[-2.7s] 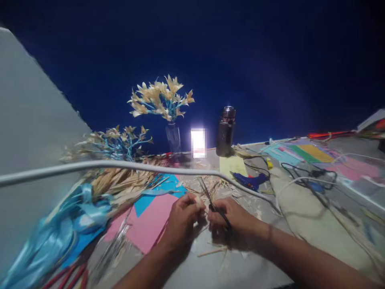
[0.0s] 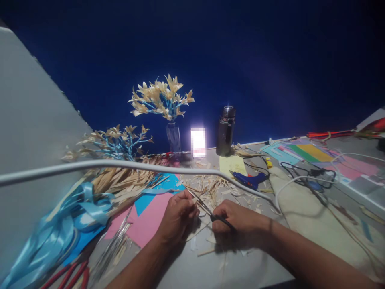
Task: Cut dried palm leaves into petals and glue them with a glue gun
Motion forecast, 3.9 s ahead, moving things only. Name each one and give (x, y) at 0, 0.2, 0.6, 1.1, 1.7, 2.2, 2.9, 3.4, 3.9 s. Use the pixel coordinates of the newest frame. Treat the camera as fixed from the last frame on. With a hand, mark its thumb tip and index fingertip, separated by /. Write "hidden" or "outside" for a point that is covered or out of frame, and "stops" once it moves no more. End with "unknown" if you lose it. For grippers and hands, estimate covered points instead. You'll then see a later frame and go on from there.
black-handled scissors: (211, 214) (211, 215) (211, 213) (210, 214) (210, 214) (211, 213) (222, 195) stops
small dried palm leaf piece: (194, 201) (195, 203) (195, 200) (195, 201) (194, 201) (194, 199) (208, 211) stops
left hand: (195, 201)/(189, 205) (195, 206)/(191, 206) (197, 200)/(193, 202) (195, 201)/(191, 205) (195, 201)/(191, 204) (193, 198)/(189, 200) (206, 207)/(204, 210) (212, 216)/(204, 220) (211, 210)/(208, 215)
right hand: (209, 233)/(225, 235) (211, 236)/(225, 240) (211, 233)/(225, 237) (209, 232)/(225, 238) (210, 234)/(225, 238) (211, 232)/(224, 235) (210, 211)/(214, 202) (209, 223)/(212, 213) (211, 215)/(213, 208)

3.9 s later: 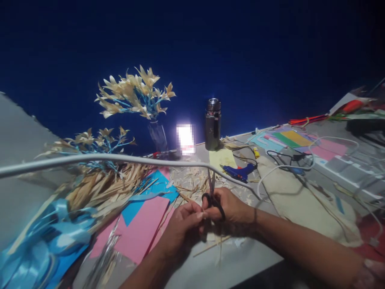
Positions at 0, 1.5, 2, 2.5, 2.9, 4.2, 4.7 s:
black-handled scissors: (212, 196) (214, 178) (213, 178) (212, 179) (217, 171) (211, 186) (211, 189)
right hand: (202, 218)/(205, 208) (207, 197)/(210, 192) (207, 198)/(208, 192) (206, 197)/(208, 192) (208, 187)/(212, 186) (206, 200)/(210, 198) (206, 207)/(206, 200)

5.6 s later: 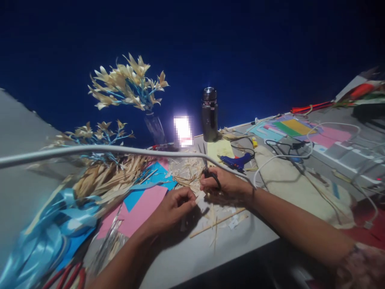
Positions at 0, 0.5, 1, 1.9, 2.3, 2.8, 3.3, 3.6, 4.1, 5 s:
black-handled scissors: (207, 169) (207, 181) (208, 179) (207, 178) (197, 195) (197, 197) (197, 198) (198, 198) (210, 172) (193, 195)
small dried palm leaf piece: (199, 201) (200, 201) (198, 199) (194, 190) (181, 187) (180, 188) (179, 190) (179, 188) (194, 187) (182, 182)
left hand: (199, 202)/(193, 209) (201, 202)/(196, 206) (199, 201)/(194, 204) (191, 189)/(189, 192) (179, 187)/(177, 187) (179, 187)/(175, 190) (178, 188)/(178, 188) (178, 188)/(175, 187) (192, 189)/(190, 192) (186, 188)/(182, 192)
right hand: (201, 185)/(202, 185) (199, 203)/(200, 194) (199, 200)/(199, 191) (195, 196)/(199, 189) (197, 213)/(204, 216) (192, 218)/(210, 215) (199, 217)/(211, 216) (196, 215)/(209, 215) (195, 191)/(200, 181) (187, 216)/(198, 219)

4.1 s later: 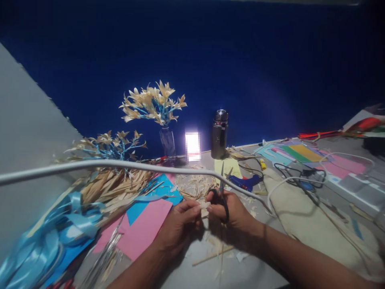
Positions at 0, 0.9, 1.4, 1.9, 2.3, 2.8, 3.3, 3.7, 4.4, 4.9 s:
black-handled scissors: (221, 192) (202, 215) (201, 215) (202, 217) (202, 217) (202, 217) (202, 217) (216, 197) (218, 199) (204, 217)
small dried palm leaf piece: (204, 206) (192, 198) (192, 200) (191, 200) (191, 201) (190, 201) (190, 203) (201, 212) (203, 212) (191, 204)
left hand: (202, 208)/(199, 211) (196, 206)/(191, 210) (196, 207)/(190, 210) (196, 207)/(189, 209) (196, 207)/(190, 209) (195, 207)/(189, 209) (194, 208)/(188, 210) (200, 209)/(194, 210) (206, 214)/(200, 216) (194, 205)/(188, 207)
right hand: (206, 211)/(210, 199) (196, 238)/(206, 243) (198, 239)/(208, 245) (195, 240)/(208, 242) (199, 240)/(209, 245) (200, 241)/(210, 245) (200, 241)/(210, 245) (202, 214)/(208, 209) (203, 217)/(209, 209) (199, 238)/(209, 245)

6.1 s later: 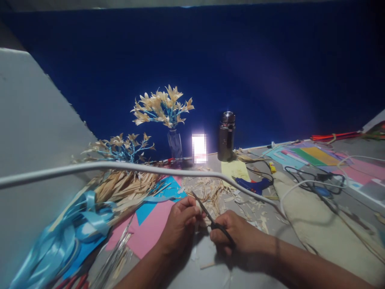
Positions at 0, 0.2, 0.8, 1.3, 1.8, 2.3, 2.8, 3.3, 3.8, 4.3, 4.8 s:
black-handled scissors: (212, 222) (215, 213) (214, 225) (214, 222) (214, 225) (214, 225) (215, 221) (213, 223) (213, 223) (222, 202) (225, 207)
small dried palm leaf piece: (199, 207) (200, 207) (197, 209) (195, 205) (195, 207) (195, 207) (197, 204) (196, 205) (197, 205) (204, 212) (213, 223)
left hand: (203, 209)/(197, 211) (201, 208)/(196, 209) (200, 212)/(198, 211) (198, 206)/(195, 207) (197, 208)/(197, 209) (198, 209)/(197, 208) (198, 206)/(197, 206) (199, 206)/(194, 207) (199, 205)/(194, 207) (204, 209)/(199, 211) (214, 222)/(208, 224)
right hand: (210, 240)/(224, 250) (211, 229)/(222, 239) (213, 246)/(226, 252) (214, 243)/(226, 248) (216, 247)/(228, 253) (214, 250)/(227, 251) (210, 245)/(223, 242) (212, 248)/(227, 246) (212, 245)/(229, 242) (211, 226)/(213, 218) (213, 231)/(216, 218)

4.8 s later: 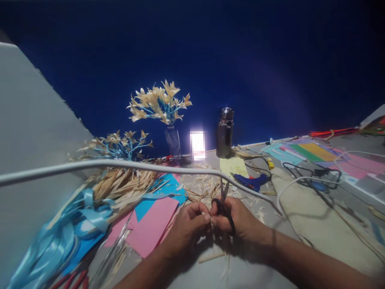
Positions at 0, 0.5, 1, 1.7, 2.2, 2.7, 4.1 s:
black-handled scissors: (223, 202) (222, 203) (226, 191) (232, 178) (229, 184) (223, 185) (227, 196)
small dried palm leaf piece: (211, 218) (211, 222) (204, 203) hidden hidden hidden hidden
left hand: (212, 218)/(206, 220) (211, 220)/(208, 224) (205, 198)/(202, 207) (187, 172)/(186, 177) (202, 221)/(204, 229) unknown
right hand: (210, 226)/(214, 213) (211, 229)/(215, 219) (212, 209)/(217, 203) (220, 189)/(224, 191) (220, 195)/(222, 194) (216, 203)/(218, 199) (222, 219)/(219, 217)

